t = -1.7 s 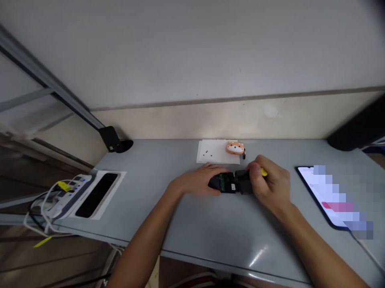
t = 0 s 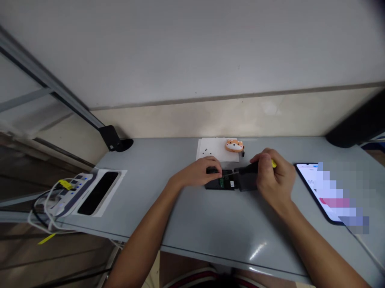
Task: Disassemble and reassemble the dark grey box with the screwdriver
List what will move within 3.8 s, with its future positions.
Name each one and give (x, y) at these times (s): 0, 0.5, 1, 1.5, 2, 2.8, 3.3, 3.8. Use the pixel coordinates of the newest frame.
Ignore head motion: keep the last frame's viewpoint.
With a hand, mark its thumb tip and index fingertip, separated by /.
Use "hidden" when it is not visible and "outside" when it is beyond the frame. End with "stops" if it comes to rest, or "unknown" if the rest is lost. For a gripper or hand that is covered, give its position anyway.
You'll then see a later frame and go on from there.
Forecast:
black and yellow screwdriver: (252, 168) (239, 172) (253, 167) (264, 161) (264, 161) (262, 162) (264, 161) (266, 161)
tiny black screw: hidden hidden (222, 177) (224, 153) (220, 154) stops
left hand: (221, 175)/(220, 178) (216, 168)/(217, 173) (222, 182)/(221, 184) (222, 153)/(223, 156) (217, 153)/(220, 153) (209, 152)/(210, 156) (218, 153)/(220, 156) (220, 174)/(223, 165)
right hand: (259, 153)/(252, 167) (238, 163)/(239, 178) (262, 153)/(251, 165) (277, 147)/(264, 158) (277, 147)/(264, 157) (273, 147)/(262, 159) (275, 146)/(263, 159) (278, 147)/(266, 159)

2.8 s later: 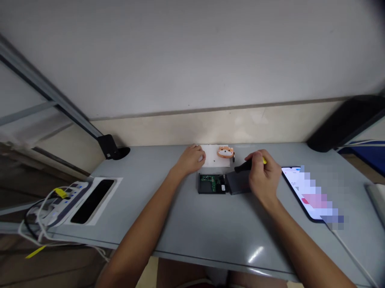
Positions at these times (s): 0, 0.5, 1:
left hand: (202, 159)/(204, 162) (211, 159)/(213, 162) (212, 179)/(215, 171)

